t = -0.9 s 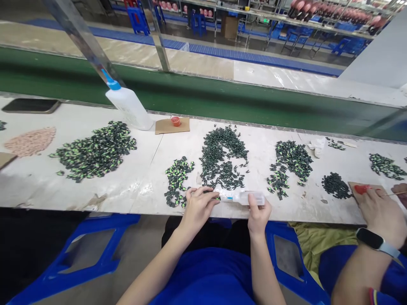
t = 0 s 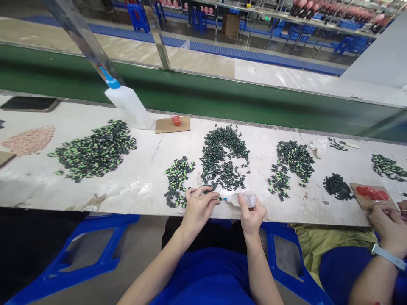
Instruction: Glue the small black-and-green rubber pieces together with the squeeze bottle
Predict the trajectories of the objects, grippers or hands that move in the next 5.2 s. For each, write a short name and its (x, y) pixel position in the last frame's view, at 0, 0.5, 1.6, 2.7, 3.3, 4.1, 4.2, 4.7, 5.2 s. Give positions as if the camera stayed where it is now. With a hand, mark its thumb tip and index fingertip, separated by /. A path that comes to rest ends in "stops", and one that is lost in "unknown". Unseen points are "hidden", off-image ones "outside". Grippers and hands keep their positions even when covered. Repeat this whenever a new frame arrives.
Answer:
small squeeze glue bottle with blue tip: (242, 200) (247, 200) (269, 186) (269, 186) (269, 186) (269, 186) (269, 186) (265, 186) (254, 194)
small black-and-green rubber piece: (219, 198) (219, 198) (218, 199) (222, 197) (225, 200) (251, 202) (273, 195) hidden hidden
left hand: (217, 197)/(220, 198) (217, 197)/(220, 199) (204, 190)/(207, 193) (215, 197)/(221, 198) (216, 198)/(223, 200) (210, 198)/(213, 194) (194, 190)/(198, 188) (192, 184)/(198, 188) (217, 200)/(220, 200)
right hand: (239, 195)/(241, 206) (247, 195)/(247, 202) (237, 198)/(239, 194) (226, 199)/(222, 197) (226, 203)/(225, 200) (253, 205)/(251, 201) (271, 199)/(271, 197) (256, 190)/(268, 183) (245, 199)/(251, 190)

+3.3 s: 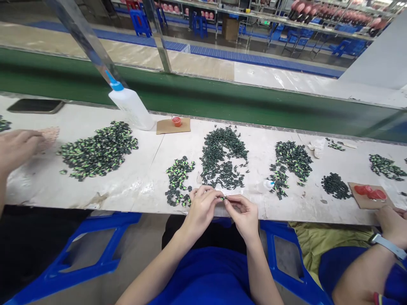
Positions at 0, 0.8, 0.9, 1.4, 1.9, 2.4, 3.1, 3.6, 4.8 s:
small squeeze glue bottle with blue tip: (268, 185) (268, 185) (268, 185) (263, 185) (252, 192) (247, 195) (240, 194) (240, 194) (263, 186)
small black-and-green rubber piece: (224, 198) (249, 200) (271, 193) hidden hidden hidden hidden hidden hidden
left hand: (216, 196)/(222, 198) (209, 196)/(212, 192) (194, 188)/(198, 187) (192, 183)/(198, 187) (216, 198)/(219, 198) (214, 197)/(217, 198) (214, 196)/(216, 198) (214, 196)/(215, 198) (198, 188)/(202, 188)
right hand: (225, 201)/(224, 198) (251, 203)/(250, 199) (269, 197)/(270, 195) (254, 189)/(266, 182) (243, 197)/(250, 189) (245, 192)/(246, 194) (237, 191)/(240, 197) (238, 190)/(241, 198) (253, 191)/(279, 190)

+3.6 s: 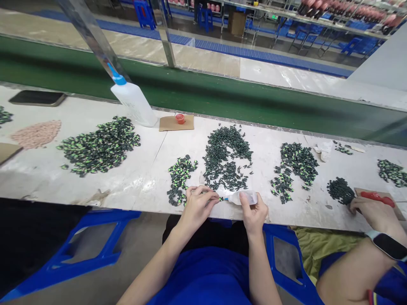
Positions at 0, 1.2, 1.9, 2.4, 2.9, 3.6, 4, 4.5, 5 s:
small squeeze glue bottle with blue tip: (244, 197) (268, 190) stops
small black-and-green rubber piece: (221, 199) hidden hidden (207, 191) (214, 196) (220, 206) (221, 207) (296, 197) hidden
left hand: (217, 198)/(218, 200) (201, 189)/(205, 189) (191, 188)/(195, 189) (202, 191)/(207, 191) (207, 194)/(214, 196) (213, 204)/(221, 205) (215, 203)/(222, 206) (203, 184)/(210, 179) (194, 160)/(202, 162)
right hand: (241, 193)/(244, 201) (257, 195)/(284, 195) (207, 192)/(205, 193) (210, 193)/(207, 190) (214, 200)/(216, 191) (220, 208)/(223, 197) (221, 209)/(224, 196) (292, 199)/(294, 198) (266, 198)/(277, 182)

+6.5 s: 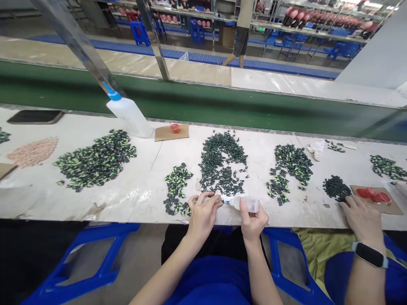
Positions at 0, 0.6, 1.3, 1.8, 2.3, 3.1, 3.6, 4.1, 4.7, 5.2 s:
small squeeze glue bottle with blue tip: (245, 204) (244, 202) (266, 200) (263, 191) stops
small black-and-green rubber piece: (222, 202) (222, 201) (221, 202) (221, 202) (221, 202) (221, 202) (222, 200) (223, 204) (226, 211) (228, 214)
left hand: (218, 199)/(221, 199) (218, 199)/(221, 200) (218, 201)/(221, 201) (205, 191)/(210, 192) (210, 193)/(213, 196) (206, 189)/(212, 189) (217, 200)/(221, 200) (219, 206)/(222, 204) (221, 212)/(225, 210) (221, 209)/(229, 213)
right hand: (241, 201)/(243, 207) (241, 198)/(242, 205) (261, 198)/(263, 198) (253, 191)/(272, 189) (223, 201)/(223, 195) (229, 193)/(228, 189) (225, 201)/(224, 199) (225, 206)/(223, 205) (228, 215)/(230, 200) (230, 212)/(234, 203)

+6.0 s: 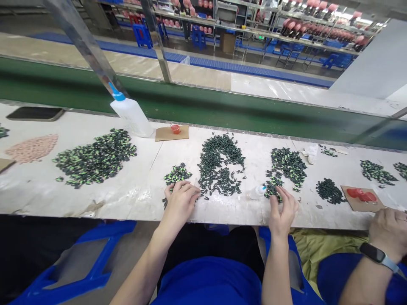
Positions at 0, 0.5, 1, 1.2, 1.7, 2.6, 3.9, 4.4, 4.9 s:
small squeeze glue bottle with blue tip: (259, 191) (263, 195) (249, 203) (243, 206) (241, 205) (259, 200) (255, 184) stops
left hand: (196, 192)/(200, 196) (196, 195)/(200, 198) (218, 204)/(221, 204) (217, 204)/(220, 203) (217, 204)/(219, 203) (216, 203)/(219, 201) (215, 202)/(221, 200) (214, 204)/(220, 204) (220, 207)/(223, 205)
right hand: (271, 195)/(273, 188) (254, 200)/(264, 199) (247, 201)/(248, 204) (241, 204)/(244, 208) (240, 203)/(245, 213) (257, 200)/(259, 202) (225, 201)/(221, 199) (224, 205)/(221, 208) (226, 208)/(224, 206)

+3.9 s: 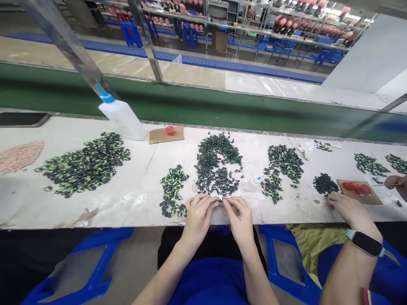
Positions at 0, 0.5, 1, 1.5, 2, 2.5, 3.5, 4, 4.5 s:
small squeeze glue bottle with blue tip: (253, 183) (253, 183) (253, 183) (253, 183) (253, 183) (253, 183) (256, 192) (259, 199) (240, 206)
small black-and-green rubber piece: hidden hidden hidden hidden hidden hidden (204, 200) (217, 204) (219, 204)
left hand: (213, 203)/(219, 201) (213, 205)/(219, 205) (219, 208)/(222, 206) (214, 204)/(222, 207) (214, 205)/(224, 208) (194, 196)/(198, 196) (197, 203)/(207, 200) (217, 206)/(218, 204) (214, 203)/(217, 201)
right hand: (224, 202)/(220, 200) (223, 205)/(220, 209) (225, 208)/(223, 207) (224, 210)/(221, 210) (223, 211)/(223, 212) (268, 196)/(272, 190) (249, 196)/(257, 191) (255, 198)/(253, 195) (237, 202)/(235, 205)

